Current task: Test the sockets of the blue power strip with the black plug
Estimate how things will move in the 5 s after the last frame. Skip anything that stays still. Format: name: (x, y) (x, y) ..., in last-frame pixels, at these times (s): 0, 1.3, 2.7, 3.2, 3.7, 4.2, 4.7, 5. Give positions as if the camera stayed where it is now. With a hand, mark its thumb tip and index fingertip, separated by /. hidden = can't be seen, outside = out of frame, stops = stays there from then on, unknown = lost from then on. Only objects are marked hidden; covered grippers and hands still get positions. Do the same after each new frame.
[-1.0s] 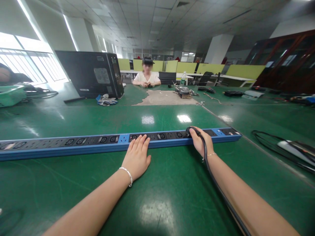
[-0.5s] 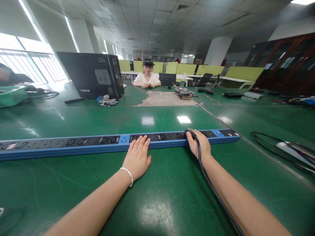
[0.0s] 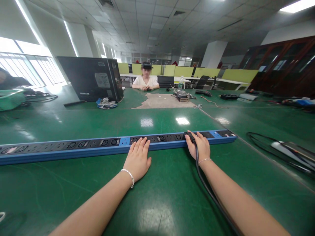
black plug with cable: (187, 136) (172, 135) (152, 138) (154, 139) (154, 138) (154, 138) (154, 138) (151, 131)
left hand: (148, 156)/(149, 141) (148, 154)/(148, 139) (147, 152)/(148, 139) (149, 154)/(152, 138) (149, 151)/(151, 137) (154, 145)/(150, 135) (156, 139)/(153, 134) (154, 133)/(151, 128)
right hand: (187, 136)/(188, 132) (176, 134)/(175, 129) (152, 137)/(155, 133) (155, 145)/(155, 134) (157, 146)/(155, 135) (159, 146)/(154, 134) stops

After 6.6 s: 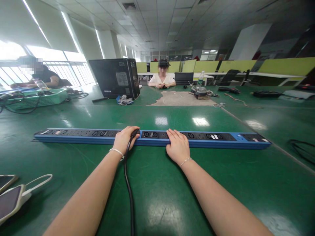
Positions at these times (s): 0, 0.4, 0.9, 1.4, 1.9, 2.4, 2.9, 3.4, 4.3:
black plug with cable: (136, 132) (136, 134) (136, 134) (136, 134) (98, 126) (106, 129) (107, 131) stops
left hand: (139, 134)/(139, 129) (140, 135)/(140, 130) (139, 135)/(140, 129) (139, 135)/(139, 129) (105, 126)/(102, 122) (109, 130)/(109, 125) (110, 132)/(111, 128) (111, 133)/(111, 128) (113, 134)/(112, 129)

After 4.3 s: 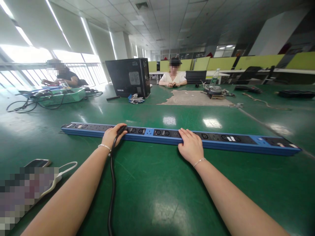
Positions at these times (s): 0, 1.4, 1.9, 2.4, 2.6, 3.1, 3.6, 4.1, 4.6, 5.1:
black plug with cable: (122, 129) (121, 128) (121, 128) (122, 116) (134, 118) (146, 129) stops
left hand: (126, 131)/(125, 125) (125, 126)/(122, 126) (126, 126)/(123, 126) (124, 114)/(119, 115) (135, 116)/(131, 119) (148, 127)/(144, 130) (150, 128)/(146, 126) stops
right hand: (182, 142)/(179, 131) (182, 142)/(179, 131) (181, 142)/(178, 131) (174, 141)/(174, 132) stops

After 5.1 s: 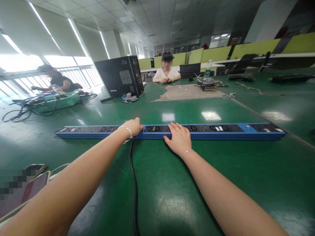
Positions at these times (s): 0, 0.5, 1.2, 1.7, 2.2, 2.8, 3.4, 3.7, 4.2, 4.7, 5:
black plug with cable: (138, 128) (138, 128) (143, 121) (162, 126) (163, 127) (167, 128) stops
left hand: (142, 125)/(138, 125) (141, 126)/(137, 125) (144, 117)/(140, 123) (165, 123)/(161, 132) (167, 124)/(164, 129) (168, 125)/(164, 124) (166, 123)/(162, 125) (157, 134)/(155, 128) stops

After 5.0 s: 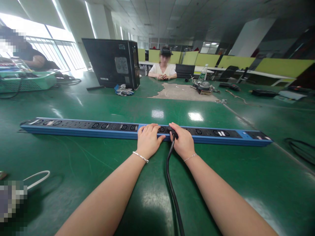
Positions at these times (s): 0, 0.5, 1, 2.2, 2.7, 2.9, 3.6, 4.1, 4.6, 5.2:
black plug with cable: (173, 132) (171, 130) (172, 129) (208, 126) (209, 131) (209, 131) (209, 132) (210, 131) (210, 131) (249, 132)
right hand: (172, 133)/(169, 125) (170, 132)/(170, 124) (170, 130)/(170, 125) (211, 124)/(207, 121) (213, 128)/(209, 124) (212, 129)/(208, 125) (209, 132)/(206, 126) (209, 132)/(207, 127) (209, 132)/(208, 127) (251, 131)/(250, 130)

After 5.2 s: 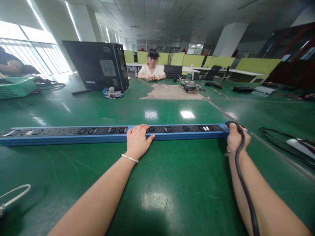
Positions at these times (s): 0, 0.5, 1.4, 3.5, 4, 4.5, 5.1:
black plug with cable: (229, 125) (222, 125) (219, 127) hidden (227, 127) (226, 127) (223, 125)
right hand: (231, 124)/(230, 123) (224, 124)/(223, 123) (219, 127)/(220, 124) unknown

